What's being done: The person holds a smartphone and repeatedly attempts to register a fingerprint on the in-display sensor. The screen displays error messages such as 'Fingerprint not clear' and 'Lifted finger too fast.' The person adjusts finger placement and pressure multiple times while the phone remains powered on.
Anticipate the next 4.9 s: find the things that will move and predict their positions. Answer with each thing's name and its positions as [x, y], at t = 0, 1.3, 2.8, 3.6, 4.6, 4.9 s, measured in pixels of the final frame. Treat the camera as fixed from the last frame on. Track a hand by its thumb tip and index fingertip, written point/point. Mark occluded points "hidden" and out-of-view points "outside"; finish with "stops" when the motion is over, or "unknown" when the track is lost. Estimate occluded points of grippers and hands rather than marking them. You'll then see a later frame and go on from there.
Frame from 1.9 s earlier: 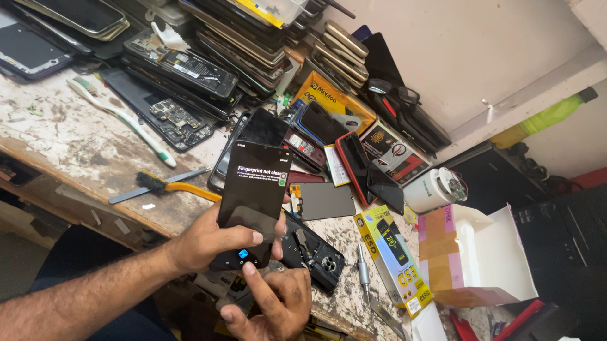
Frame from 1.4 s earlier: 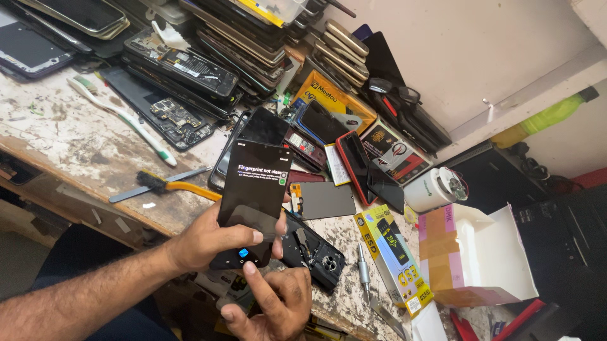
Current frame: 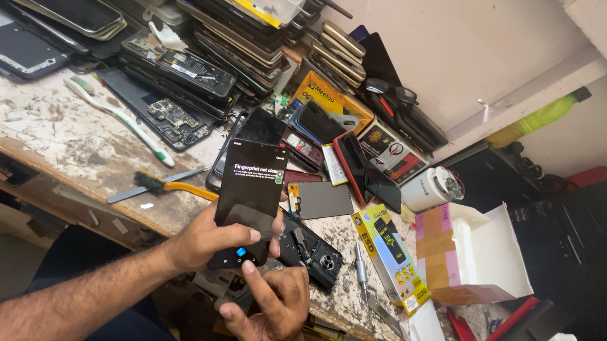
left hand: [252, 236]/[278, 215] [255, 215]/[274, 206] stops
right hand: [222, 306]/[248, 265] [245, 258]/[248, 242] [243, 260]/[245, 242] [240, 258]/[242, 238] [229, 260]/[242, 240] [225, 274]/[256, 265]

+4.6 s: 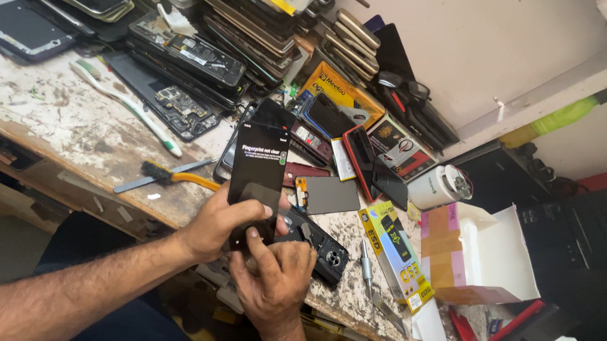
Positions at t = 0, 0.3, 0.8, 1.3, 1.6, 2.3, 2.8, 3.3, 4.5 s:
right hand: [236, 251]/[250, 231] [232, 264]/[264, 257] [232, 259]/[252, 256] [238, 270]/[265, 261] [239, 264]/[253, 262] [242, 265]/[259, 263] [234, 261]/[250, 257] [239, 286]/[265, 283] [196, 292]/[233, 289]

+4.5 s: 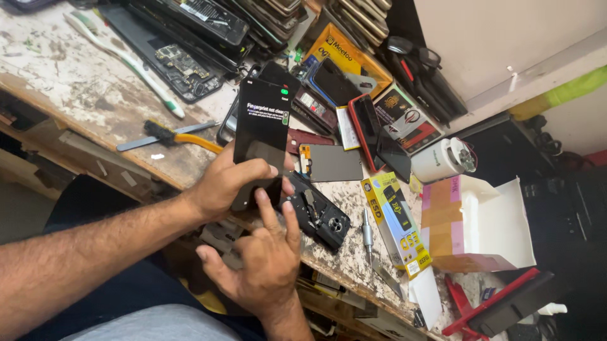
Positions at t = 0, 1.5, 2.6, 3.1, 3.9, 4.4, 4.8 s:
right hand: [203, 248]/[239, 245] [195, 265]/[228, 260] [191, 259]/[227, 260] [197, 257]/[233, 264] [193, 259]/[227, 265] [214, 258]/[247, 272] [213, 257]/[246, 272]

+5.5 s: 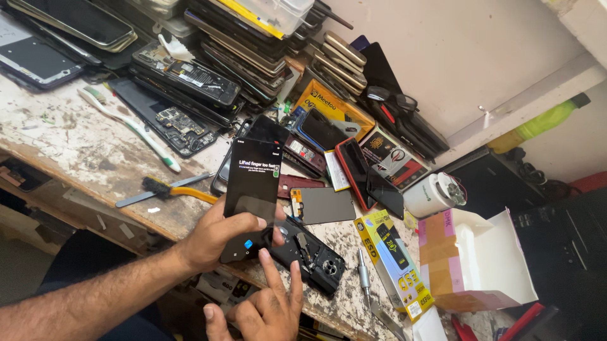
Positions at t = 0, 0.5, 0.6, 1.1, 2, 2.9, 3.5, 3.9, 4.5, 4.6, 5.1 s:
right hand: [211, 304]/[243, 320] [243, 296]/[265, 282] [254, 285]/[271, 269] [257, 286]/[273, 272] [255, 288]/[270, 273] [220, 318]/[255, 319] outside/[216, 325] outside/[215, 321] outside/[218, 330] outside/[221, 333] outside/[230, 340]

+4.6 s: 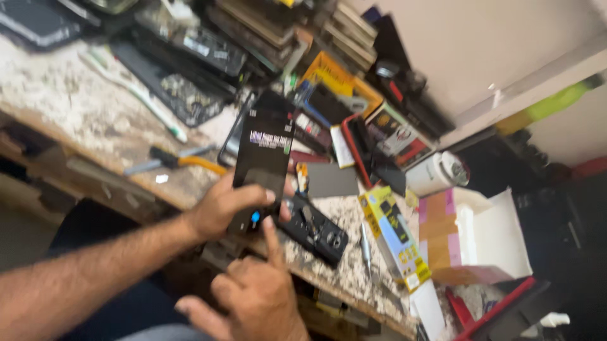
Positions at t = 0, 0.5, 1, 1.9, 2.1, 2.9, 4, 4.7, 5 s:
black smartphone with lit screen: [261, 170] [259, 169] [257, 169] [258, 166] [255, 165] [264, 178] [267, 182] [264, 149] [269, 188]
left hand: [267, 194]/[289, 183] [263, 192]/[287, 186] [259, 192]/[286, 166] [259, 189]/[287, 165] [245, 167]/[285, 162] [220, 150]/[294, 172] [214, 165]/[291, 162] [212, 132]/[287, 160] [217, 165]/[295, 180]
right hand: [182, 308]/[226, 294] [190, 309]/[235, 301] [186, 312]/[230, 298] [187, 317]/[235, 305] [193, 320]/[234, 306] [261, 250]/[301, 205] [412, 142]/[452, 135] [393, 152]/[427, 146] [445, 188]/[479, 160]

